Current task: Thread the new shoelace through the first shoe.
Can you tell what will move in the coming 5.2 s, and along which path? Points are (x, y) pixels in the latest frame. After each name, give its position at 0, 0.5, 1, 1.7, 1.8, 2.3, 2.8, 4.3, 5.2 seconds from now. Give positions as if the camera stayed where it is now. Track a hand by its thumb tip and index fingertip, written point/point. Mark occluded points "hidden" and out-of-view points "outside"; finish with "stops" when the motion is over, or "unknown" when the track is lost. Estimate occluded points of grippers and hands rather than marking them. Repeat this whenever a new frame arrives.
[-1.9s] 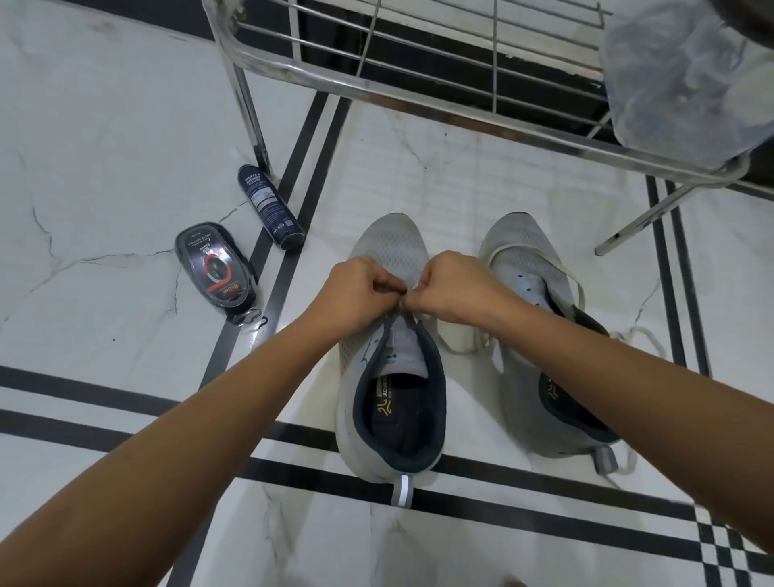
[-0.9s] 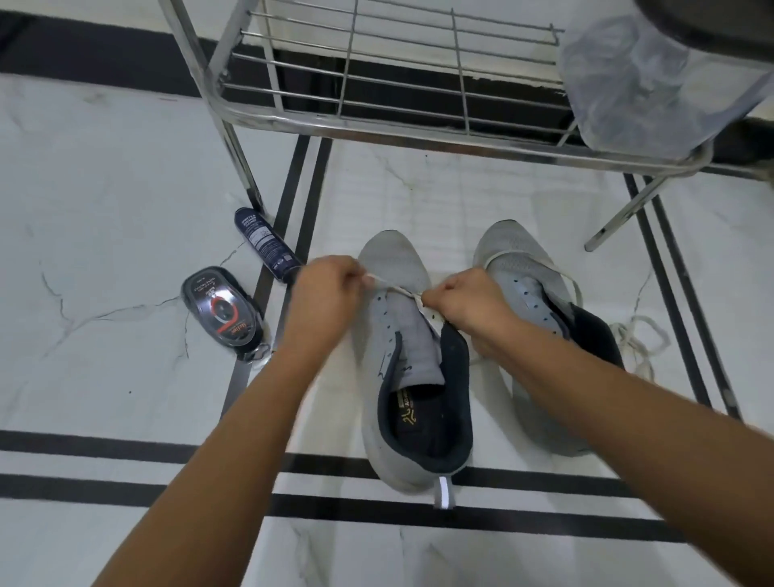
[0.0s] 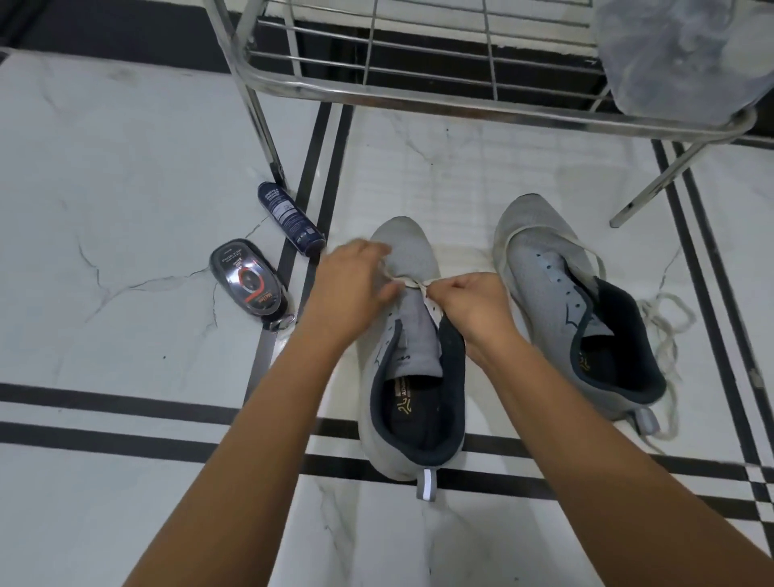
off-white flat shoelace: (411, 283) (405, 289) (418, 294) (421, 296) (421, 295) (400, 277) (420, 273) (472, 328) (487, 370)
left hand: (396, 274)/(386, 249) (381, 273)/(368, 253) (414, 293)/(394, 287) (416, 293)/(399, 284) (413, 294)/(391, 288) (374, 281)/(363, 297) (399, 256)/(394, 280) (401, 257)/(404, 242) (419, 320)/(391, 287)
right hand: (429, 291)/(430, 295) (429, 296)/(437, 306) (435, 300)/(440, 310) (436, 299)/(439, 308) (437, 300)/(438, 308) (415, 282)/(414, 280) (424, 283)/(426, 262) (398, 279)/(391, 266) (415, 284)/(421, 290)

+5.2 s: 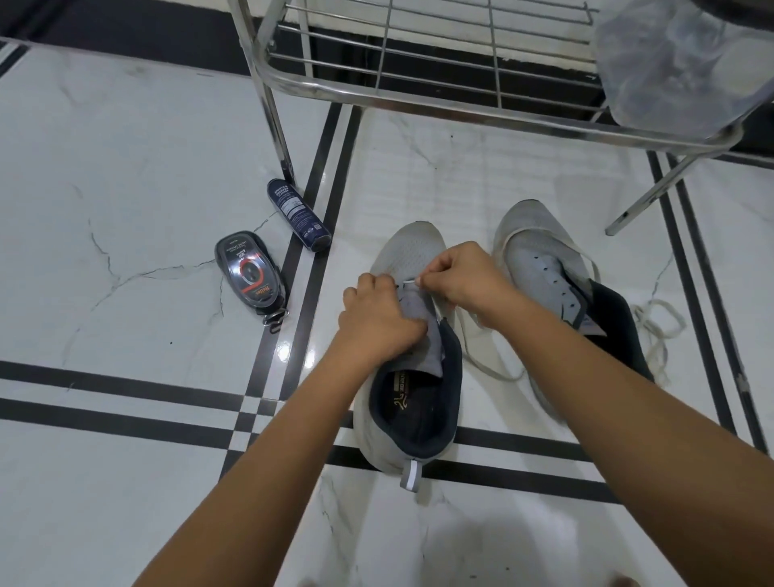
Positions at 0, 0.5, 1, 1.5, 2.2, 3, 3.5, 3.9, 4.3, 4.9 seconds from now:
off-white flat shoelace: (484, 366) (472, 361) (482, 282) (473, 280) (468, 273) (399, 283) (418, 290) (432, 289) (430, 293) (424, 291)
left hand: (420, 315)/(394, 283) (381, 294)/(386, 315) (382, 290)/(395, 296) (379, 280)/(385, 274) (403, 278)/(402, 269) (287, 240)/(275, 244) (398, 279)/(393, 272) (400, 281)/(393, 280) (399, 282)/(397, 277) (374, 309)/(375, 297)
right hand: (417, 281)/(422, 286) (413, 281)/(417, 290) (415, 280)/(413, 292) (388, 286)/(406, 314) (416, 302)/(417, 319) (420, 305)/(412, 309) (437, 287)/(448, 300) (497, 288)/(477, 277) (459, 266)/(454, 271) (442, 284)/(439, 284)

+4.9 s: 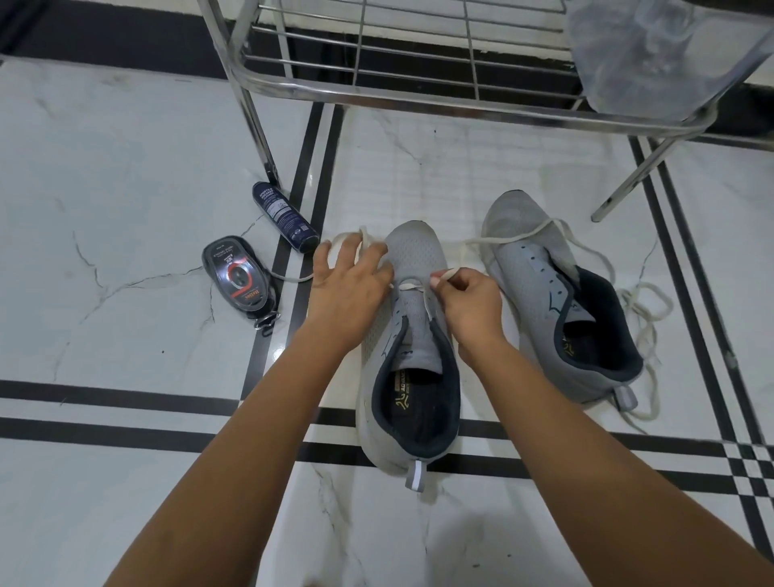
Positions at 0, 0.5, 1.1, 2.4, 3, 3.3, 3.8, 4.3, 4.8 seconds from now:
off-white flat shoelace: (414, 286) (419, 285) (457, 271) (406, 286) (407, 284) (408, 282) (418, 255) (537, 5) outside
left hand: (366, 306)/(366, 294) (405, 275)/(402, 271) (419, 280)/(415, 286) (372, 282)/(370, 306) (391, 274)/(384, 273) (380, 268)/(379, 274) (418, 178)/(426, 190) outside unknown
right hand: (432, 278)/(428, 278) (426, 285)/(438, 290) (432, 277)/(445, 298) (429, 278)/(436, 288) (425, 277)/(424, 278) (426, 270)/(427, 281) (445, 173)/(435, 189) outside unknown

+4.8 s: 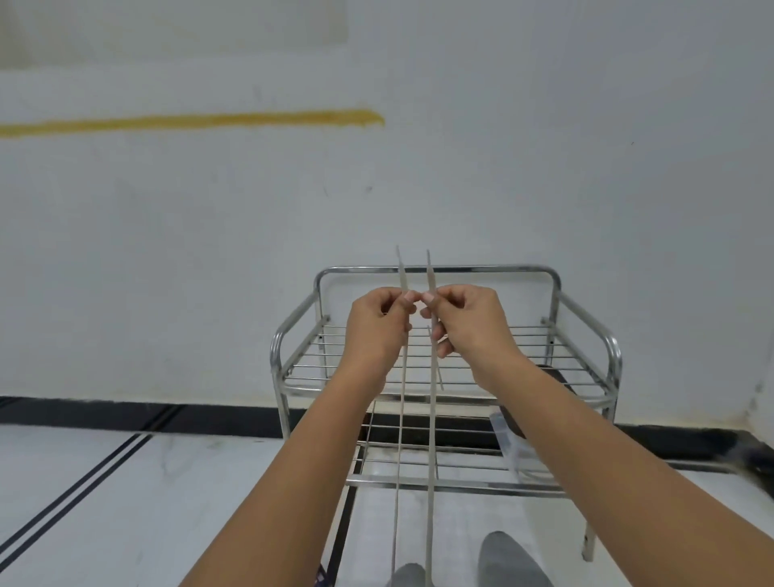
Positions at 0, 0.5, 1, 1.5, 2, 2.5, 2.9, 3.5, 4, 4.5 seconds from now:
off-white flat shoelace: (431, 418) (432, 398) (433, 403) (431, 397) (432, 401) (433, 399) (431, 400) (433, 400) (432, 396) (438, 403)
left hand: (409, 290)/(419, 295) (414, 253)/(419, 250) (424, 253)/(429, 245) (423, 251)/(425, 243) (423, 249)/(428, 242) (425, 248)/(430, 241) (424, 248)/(428, 241) (424, 248)/(432, 241) (426, 245)/(431, 238) (425, 262)/(429, 258)
right hand: (426, 292)/(416, 299) (428, 257)/(420, 256) (432, 255)/(430, 254) (427, 253)/(429, 253) (429, 250)/(430, 254) (427, 248)/(428, 251) (427, 249)/(428, 253) (429, 249)/(429, 252) (430, 246)/(430, 248) (430, 266)/(432, 269)

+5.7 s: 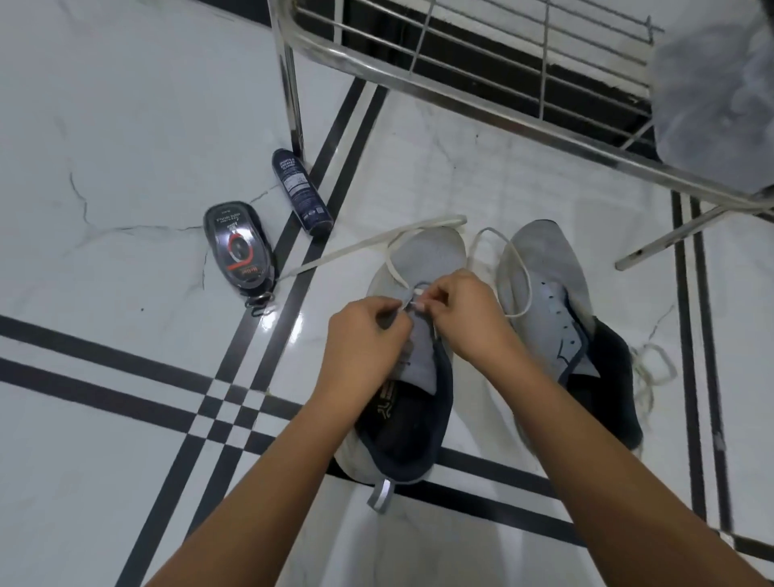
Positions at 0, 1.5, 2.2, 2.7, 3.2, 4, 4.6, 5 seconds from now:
off-white flat shoelace: (399, 242) (381, 296) (318, 287) (375, 299) (400, 235) (395, 266) (395, 303) (413, 305)
left hand: (404, 304)/(401, 290) (256, 279)/(248, 253) (399, 298)/(395, 289) (361, 269)/(353, 276) (406, 251)/(403, 253) (347, 232)/(338, 231) (423, 274)/(423, 278) (419, 290)/(425, 290)
right hand: (421, 297)/(419, 306) (402, 325)/(405, 342) (407, 318)/(411, 334) (399, 323)/(407, 334) (423, 265)/(411, 217) (458, 281)/(457, 292) (428, 289)/(427, 299) (425, 286)/(433, 308)

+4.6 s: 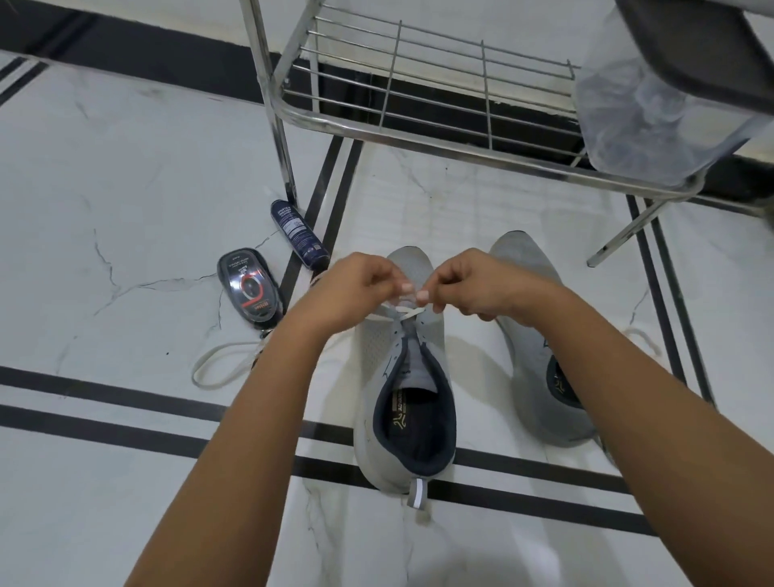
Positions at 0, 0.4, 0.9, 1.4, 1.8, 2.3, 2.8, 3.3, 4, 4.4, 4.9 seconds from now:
off-white flat shoelace: (393, 313) (409, 313) (307, 338) (301, 341) (306, 340) (377, 317) (399, 317) (406, 323) (414, 324) (410, 320) (423, 331)
left hand: (413, 285)/(413, 289) (412, 300)/(417, 299) (407, 318)/(411, 321) (417, 319)/(417, 324) (423, 307)/(418, 303) (434, 359)/(422, 330) (447, 367)/(424, 330) (444, 365)/(424, 330) (446, 365)/(427, 335) (387, 323)/(370, 325) (418, 332)/(419, 312)
right hand: (420, 297)/(420, 307) (416, 296)/(426, 314) (424, 322)/(434, 331) (436, 324)/(433, 332) (426, 319)/(431, 325) (516, 277)/(514, 278) (482, 265)/(492, 276) (475, 269)/(491, 281) (453, 337)/(448, 343) (426, 309)/(433, 325) (429, 330)/(425, 340)

